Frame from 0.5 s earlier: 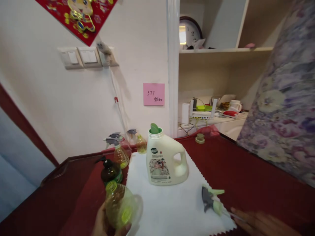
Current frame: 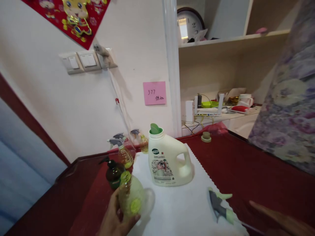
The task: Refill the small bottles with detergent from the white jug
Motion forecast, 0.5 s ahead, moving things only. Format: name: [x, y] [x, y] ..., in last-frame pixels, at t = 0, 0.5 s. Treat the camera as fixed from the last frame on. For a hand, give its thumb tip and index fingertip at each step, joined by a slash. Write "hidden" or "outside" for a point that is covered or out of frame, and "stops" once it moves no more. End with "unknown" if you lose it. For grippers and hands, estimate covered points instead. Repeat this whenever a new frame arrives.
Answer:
yellow-green ribbed bottle: [131, 195] [138, 191]

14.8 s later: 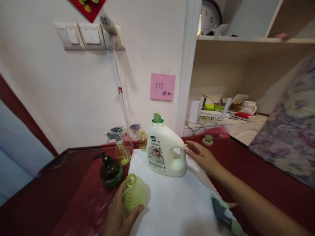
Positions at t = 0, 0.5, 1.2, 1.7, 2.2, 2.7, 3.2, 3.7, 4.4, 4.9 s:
yellow-green ribbed bottle: [135, 194] [135, 192] [138, 195] [137, 197] [138, 198] [138, 199] [137, 199] [133, 198] [136, 201] [136, 201]
grey and green trigger spray head: [223, 213] [225, 216] [177, 131] [128, 144] [125, 170] [128, 173] [126, 175] [127, 171] [127, 170] [125, 177]
left hand: [138, 201]/[127, 180] [138, 199]/[127, 179] [138, 207]/[129, 181] [140, 212]/[130, 183] [140, 214]/[130, 183] [140, 216]/[131, 183] [140, 215]/[131, 183] [136, 211]/[127, 181] [131, 180]/[128, 172] [133, 186]/[126, 173]
right hand: [186, 150]/[183, 146] [239, 229]/[227, 217] [176, 161]/[177, 141] [131, 161]/[134, 148] [126, 183]/[129, 173] [128, 185]/[131, 176] [128, 187]/[130, 179] [127, 184]/[128, 175] [143, 176]/[141, 165] [127, 180]/[125, 180]

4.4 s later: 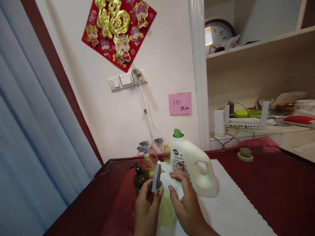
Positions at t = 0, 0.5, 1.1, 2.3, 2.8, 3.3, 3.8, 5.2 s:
grey and green trigger spray head: [157, 178] [156, 183] [154, 184] [155, 182] stops
left hand: [161, 187]/[157, 180] [163, 192]/[155, 181] [166, 195]/[158, 182] [162, 189]/[164, 186] [162, 189]/[164, 184] [165, 187]/[162, 183] [168, 187]/[162, 181] [162, 189]/[164, 183]
right hand: [170, 185]/[168, 174] [157, 186]/[155, 186] [156, 187]/[154, 187] [157, 185]/[154, 184] [158, 185]/[156, 184] stops

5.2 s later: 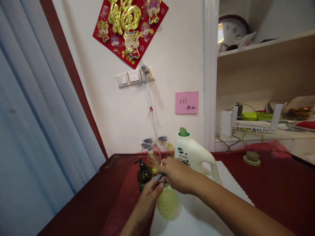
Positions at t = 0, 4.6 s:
yellow-green ribbed bottle: [168, 203] [237, 153]
grey and green trigger spray head: [160, 176] [238, 136]
dark green pump bottle: [144, 176] [178, 207]
left hand: [166, 184]/[168, 179] [188, 227]/[171, 189]

